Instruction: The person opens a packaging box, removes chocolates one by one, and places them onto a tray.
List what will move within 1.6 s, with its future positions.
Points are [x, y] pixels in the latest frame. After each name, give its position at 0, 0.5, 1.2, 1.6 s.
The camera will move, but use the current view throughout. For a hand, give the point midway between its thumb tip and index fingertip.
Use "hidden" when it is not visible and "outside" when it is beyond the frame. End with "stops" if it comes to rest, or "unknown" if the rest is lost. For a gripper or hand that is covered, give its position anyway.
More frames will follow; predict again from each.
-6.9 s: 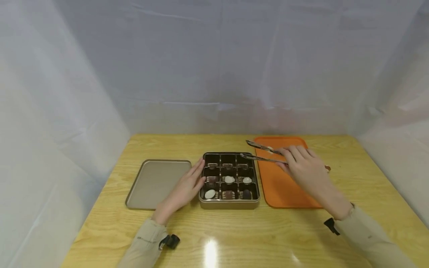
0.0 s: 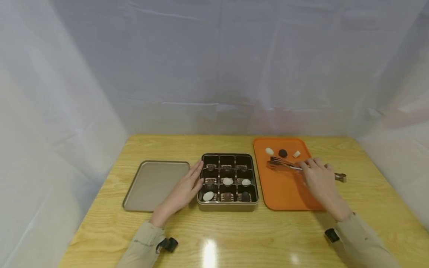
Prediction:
metal tongs: [304, 169] [305, 168] [291, 167] [274, 168]
right hand: [289, 165] [291, 162] [276, 165] [256, 166]

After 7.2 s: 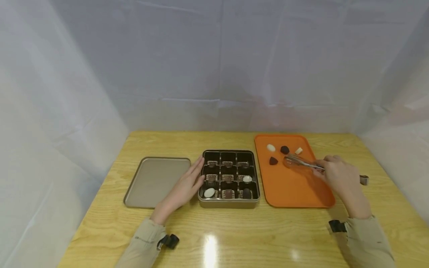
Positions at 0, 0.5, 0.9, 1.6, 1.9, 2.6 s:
metal tongs: [321, 168] [322, 169] [325, 167] [307, 162] [298, 166] [276, 163]
right hand: [305, 166] [307, 167] [307, 163] [289, 157] [280, 163] [263, 163]

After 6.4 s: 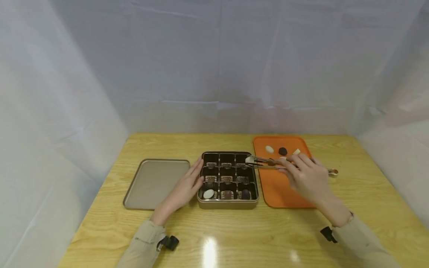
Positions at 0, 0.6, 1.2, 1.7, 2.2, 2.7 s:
metal tongs: [287, 166] [328, 164] [334, 169] [335, 167] [321, 159] [293, 165]
white round chocolate: [249, 160] [289, 151] [300, 161] [300, 162] [300, 162] hidden
right hand: [271, 161] [310, 159] [316, 164] [317, 160] [303, 153] [276, 161]

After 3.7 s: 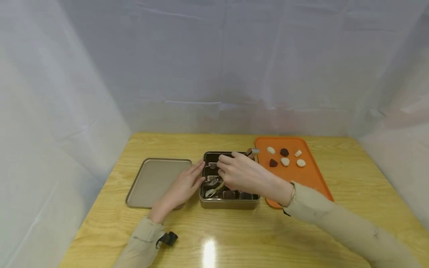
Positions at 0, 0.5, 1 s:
right hand: [220, 172] [212, 177] [220, 175]

